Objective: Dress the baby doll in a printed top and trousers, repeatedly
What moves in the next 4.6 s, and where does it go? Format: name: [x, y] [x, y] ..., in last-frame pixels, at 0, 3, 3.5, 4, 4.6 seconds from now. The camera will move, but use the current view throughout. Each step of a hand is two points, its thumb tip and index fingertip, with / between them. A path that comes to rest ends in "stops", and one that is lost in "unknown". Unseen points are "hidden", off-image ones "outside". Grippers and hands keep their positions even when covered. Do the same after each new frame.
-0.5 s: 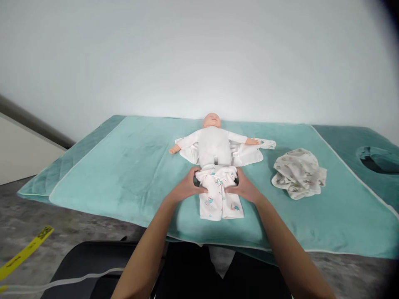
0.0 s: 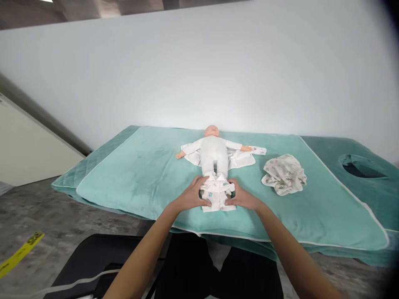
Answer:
white trousers with teal print: [217, 194] [188, 180] stops

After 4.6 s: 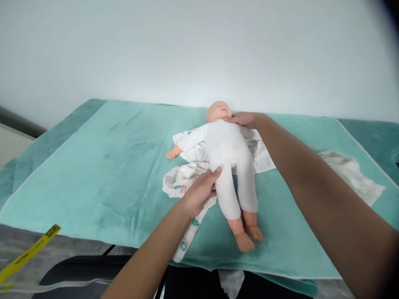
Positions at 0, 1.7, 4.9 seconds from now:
baby doll with white body: [228, 152] [135, 127] [135, 127]
white top with teal print: [257, 154] [231, 150] hidden
cream trousers with beige print: [350, 174] [350, 174] outside
left hand: [220, 170]/[227, 170] [137, 177]/[138, 160] [311, 225]/[296, 193]
right hand: [224, 119]/[224, 122] [213, 125]/[225, 130] outside

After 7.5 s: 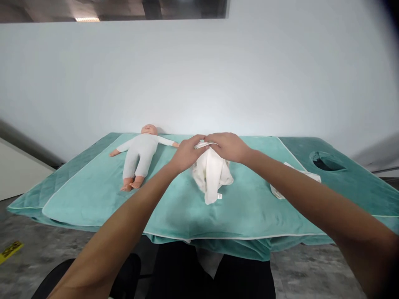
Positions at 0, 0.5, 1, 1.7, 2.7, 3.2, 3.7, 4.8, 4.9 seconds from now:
cream top with beige print: [211, 172] [214, 162] [211, 180] [214, 170] [211, 170] [209, 169] [211, 169] stops
left hand: [207, 147]/[209, 143] [193, 144]/[194, 145] [192, 153]/[190, 157] [210, 169]/[210, 162] [177, 165]/[176, 161] [162, 160]/[165, 155] [181, 183]/[182, 176] [172, 181]/[175, 177] [172, 176]/[174, 172]
right hand: [214, 149]/[207, 148] [240, 152]/[234, 150] [231, 156]/[229, 156] [237, 158]/[238, 160] [253, 158]/[253, 156] [206, 186]/[202, 184] [210, 188]/[208, 189] [215, 181]/[210, 174] [205, 175]/[204, 168]

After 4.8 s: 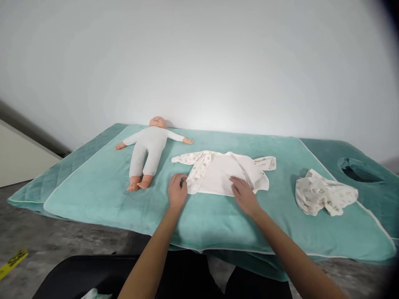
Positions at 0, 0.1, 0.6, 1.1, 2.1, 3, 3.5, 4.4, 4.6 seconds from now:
baby doll with white body: [151, 142] [151, 142] [151, 142] [151, 142] [151, 142] [152, 146] [171, 151] [230, 175] [229, 175]
left hand: [183, 181]/[187, 177] [184, 176]/[186, 171] [180, 159]/[179, 153] [180, 164]/[183, 160] [183, 181]/[182, 176] [143, 141]/[148, 146] [162, 146]/[167, 150] [207, 178]/[209, 174] [204, 181]/[207, 175]
right hand: [233, 185]/[227, 177] [220, 177]/[219, 169] [210, 160]/[213, 156] [207, 153]/[207, 157] [205, 173]/[201, 168] [165, 134]/[160, 135] [185, 136]/[177, 143] [246, 173]/[242, 173] [212, 166]/[208, 161]

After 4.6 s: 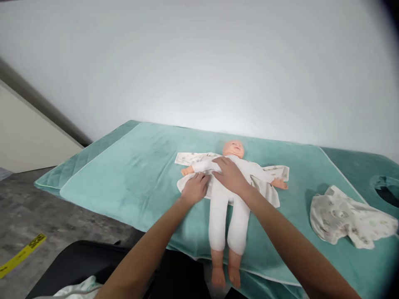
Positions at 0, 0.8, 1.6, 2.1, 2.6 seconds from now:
cream top with beige print: [229, 179] [217, 178] [215, 179] [217, 178] [221, 178]
left hand: [205, 185]/[210, 179] [196, 160]/[195, 160] [189, 159]/[188, 157] [206, 166]/[207, 162] [206, 162]/[205, 164]
right hand: [214, 171]/[211, 165] [212, 159]/[216, 158] [213, 164]/[216, 162] [221, 162]/[222, 160] unknown

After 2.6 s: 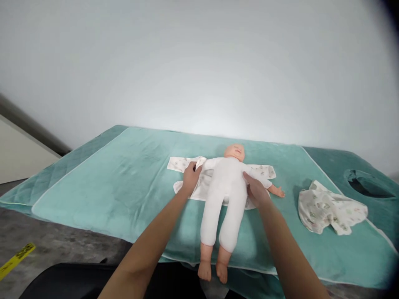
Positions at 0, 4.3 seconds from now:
left hand: [201, 165]/[199, 167] [234, 158]/[240, 157]

